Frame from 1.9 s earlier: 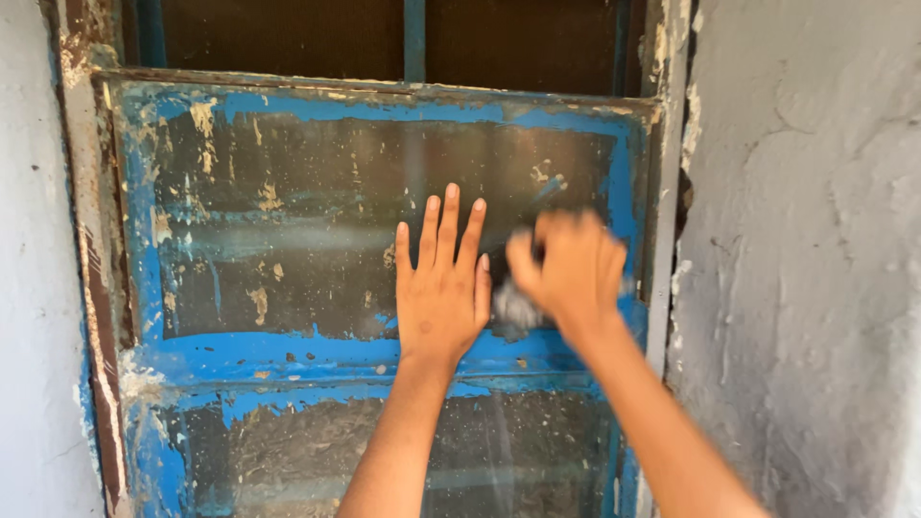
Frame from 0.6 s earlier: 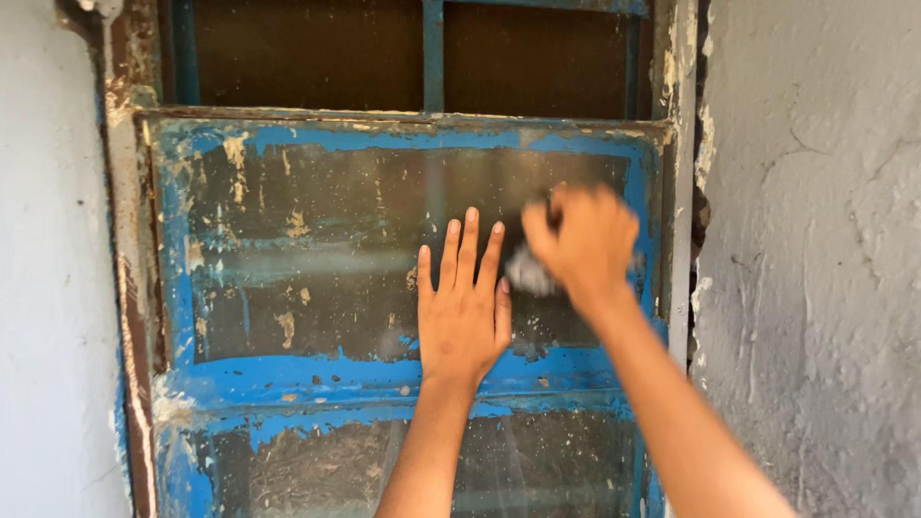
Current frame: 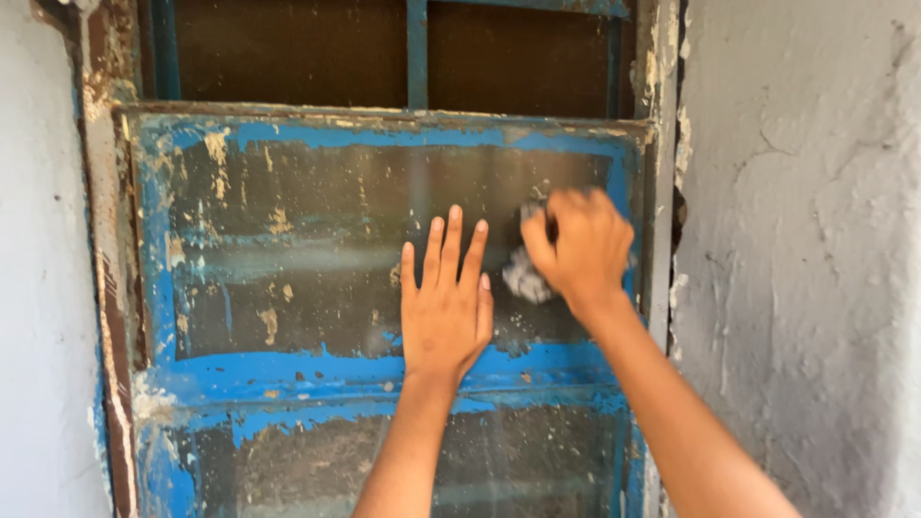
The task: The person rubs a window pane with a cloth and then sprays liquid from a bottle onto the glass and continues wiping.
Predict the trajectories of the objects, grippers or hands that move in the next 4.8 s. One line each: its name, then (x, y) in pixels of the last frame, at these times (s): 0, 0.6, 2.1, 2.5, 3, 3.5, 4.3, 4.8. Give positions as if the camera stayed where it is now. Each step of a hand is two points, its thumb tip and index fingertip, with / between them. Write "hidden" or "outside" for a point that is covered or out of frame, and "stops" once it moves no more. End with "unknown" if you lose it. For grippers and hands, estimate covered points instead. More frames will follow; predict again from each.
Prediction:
grey checkered cloth: (532, 262) (554, 277) (494, 299) (485, 290) (489, 306) (494, 309) (485, 293) (412, 298)
left hand: (484, 279)/(478, 221) (494, 286)/(482, 221) (466, 347)/(481, 315) (502, 329)/(465, 307) (486, 367)/(452, 268) (479, 369)/(450, 267) (534, 337)/(527, 268) (424, 354)/(451, 286)
right hand: (534, 214)/(557, 227) (552, 228)/(573, 241) (523, 240)/(525, 253) (513, 321)/(512, 237) (527, 316)/(549, 293) (521, 293)/(542, 280) (582, 299)/(590, 250) (573, 309)/(584, 254)

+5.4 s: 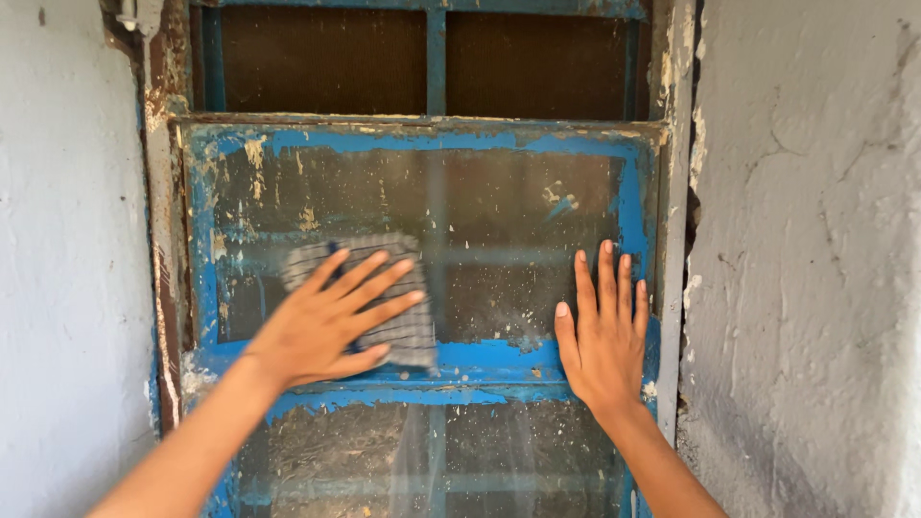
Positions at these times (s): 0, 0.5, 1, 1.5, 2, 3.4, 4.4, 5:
grey checkered cloth: (363, 302) (489, 294) (277, 302) (491, 297) (243, 303) (474, 308) (418, 301) (259, 307)
left hand: (390, 350)/(419, 293) (513, 348)/(546, 292) (306, 349)/(340, 299) (507, 345)/(549, 300) (281, 350)/(317, 296) (502, 351)/(540, 302) (447, 347)/(478, 302) (290, 356)/(322, 307)

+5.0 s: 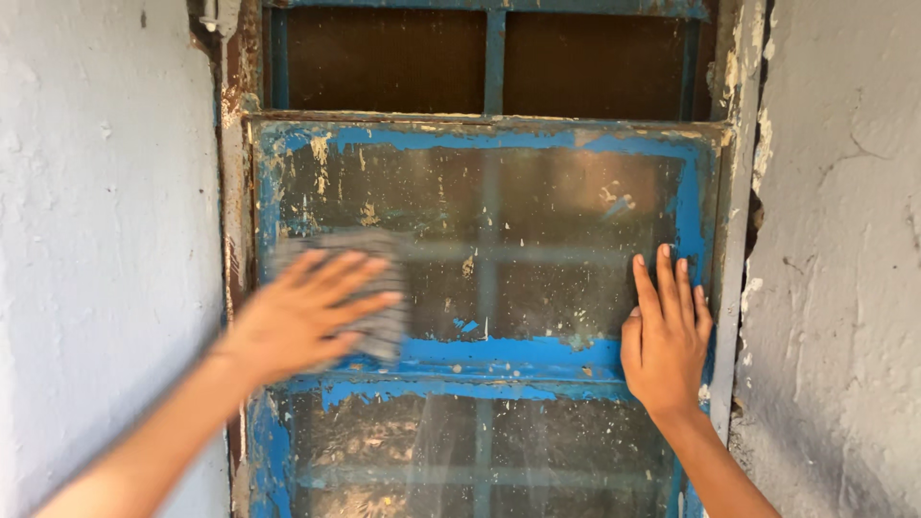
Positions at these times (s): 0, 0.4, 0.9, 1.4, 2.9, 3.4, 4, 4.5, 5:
grey checkered cloth: (340, 294) (440, 300) (442, 300) (387, 290) (555, 298) (317, 298) (525, 277) (516, 279) (524, 278)
left hand: (365, 342)/(399, 296) (471, 348)/(505, 302) (464, 353)/(500, 308) (423, 338)/(449, 290) (571, 351)/(612, 302) (345, 343)/(374, 292) (556, 332)/(585, 270) (523, 306)/(533, 220) (334, 282)/(302, 230)
right hand: (636, 311)/(641, 257) (635, 313)/(644, 257) (639, 316)/(639, 261) (632, 315)/(639, 259) (637, 318)/(639, 263) (632, 317)/(636, 260) (628, 307)/(639, 258) (528, 296)/(535, 234) (486, 315)/(494, 247)

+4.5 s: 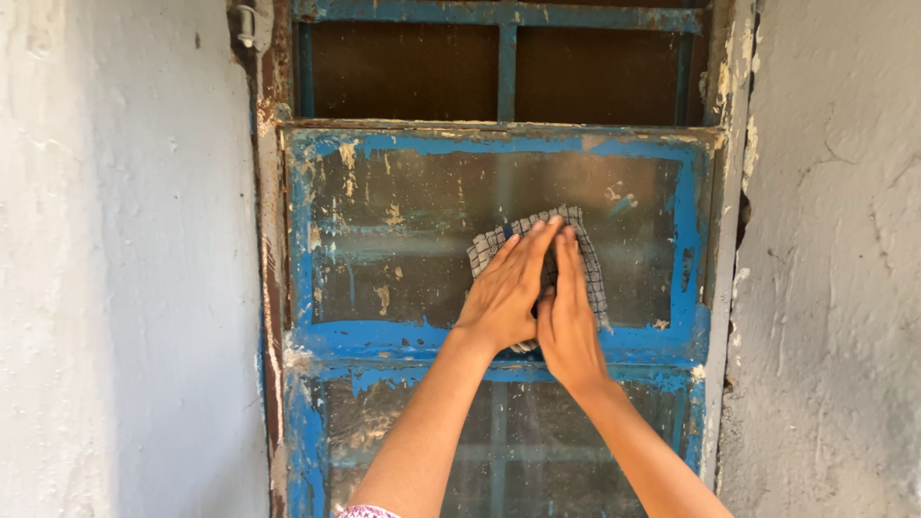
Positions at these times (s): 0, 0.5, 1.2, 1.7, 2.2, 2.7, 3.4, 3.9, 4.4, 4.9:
grey checkered cloth: (538, 273) (544, 272) (407, 236) (618, 215) (346, 205) (643, 218) (351, 211) (645, 210) (361, 196) (647, 228)
left hand: (543, 298)/(552, 221) (372, 279)/(343, 232) (371, 296)/(334, 255) (366, 304)/(334, 252) stops
right hand: (550, 288)/(556, 233) (510, 306)/(516, 245) (364, 273)/(362, 220) (574, 211)/(605, 167) (311, 238)/(308, 187) (608, 205)/(635, 161) (317, 244)/(305, 197) (613, 199)/(640, 160) (320, 231)/(317, 183) (615, 232)/(638, 191)

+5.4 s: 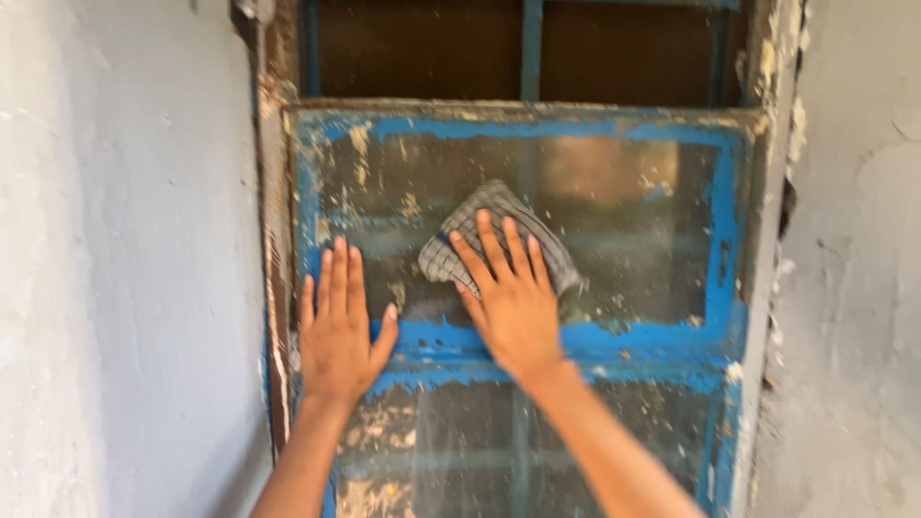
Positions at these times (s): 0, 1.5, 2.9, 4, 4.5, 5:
grey checkered cloth: (495, 248) outside outside (695, 306) (656, 233) (660, 245)
small clear spray bottle: hidden outside outside (547, 469) (404, 261) (330, 200)
left hand: (389, 308)/(348, 251) outside outside (520, 341)/(532, 415) (394, 141)/(419, 229) (315, 97)/(341, 171)
right hand: (459, 287)/(457, 234) outside outside (678, 337)/(670, 299) (618, 260)/(625, 203) (621, 271)/(626, 216)

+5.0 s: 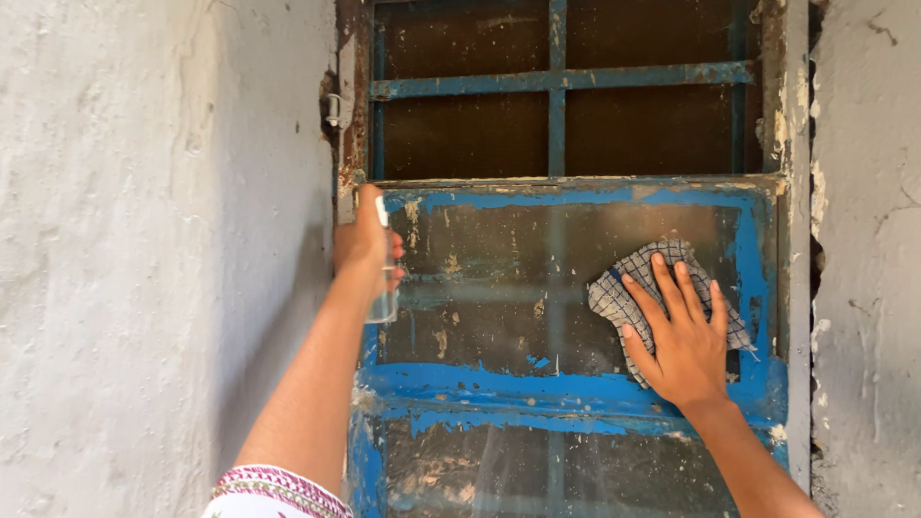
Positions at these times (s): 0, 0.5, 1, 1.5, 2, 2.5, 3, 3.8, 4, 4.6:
grey checkered cloth: (661, 304) (660, 307) (661, 306) (666, 308) (671, 309) (674, 306) (756, 306) (776, 318) stops
small clear spray bottle: (383, 266) (386, 267) (393, 264) (423, 271) (442, 277) (454, 288) (491, 296) (518, 294) (527, 292) (564, 296)
left hand: (377, 191)/(394, 242) (376, 194)/(396, 242) (378, 192)/(395, 236) (428, 196)/(436, 248) (443, 199)/(454, 250) (462, 209)/(470, 264) (496, 214)/(503, 270) (518, 206)/(526, 269) (533, 206)/(538, 265) (565, 211)/(570, 270)
right hand: (626, 326)/(629, 277) (628, 327)/(631, 281) (628, 327)/(631, 280) (636, 329)/(633, 283) (645, 325)/(639, 285) (667, 321)/(654, 287) (752, 324)/(738, 285) (782, 350)/(753, 306) stops

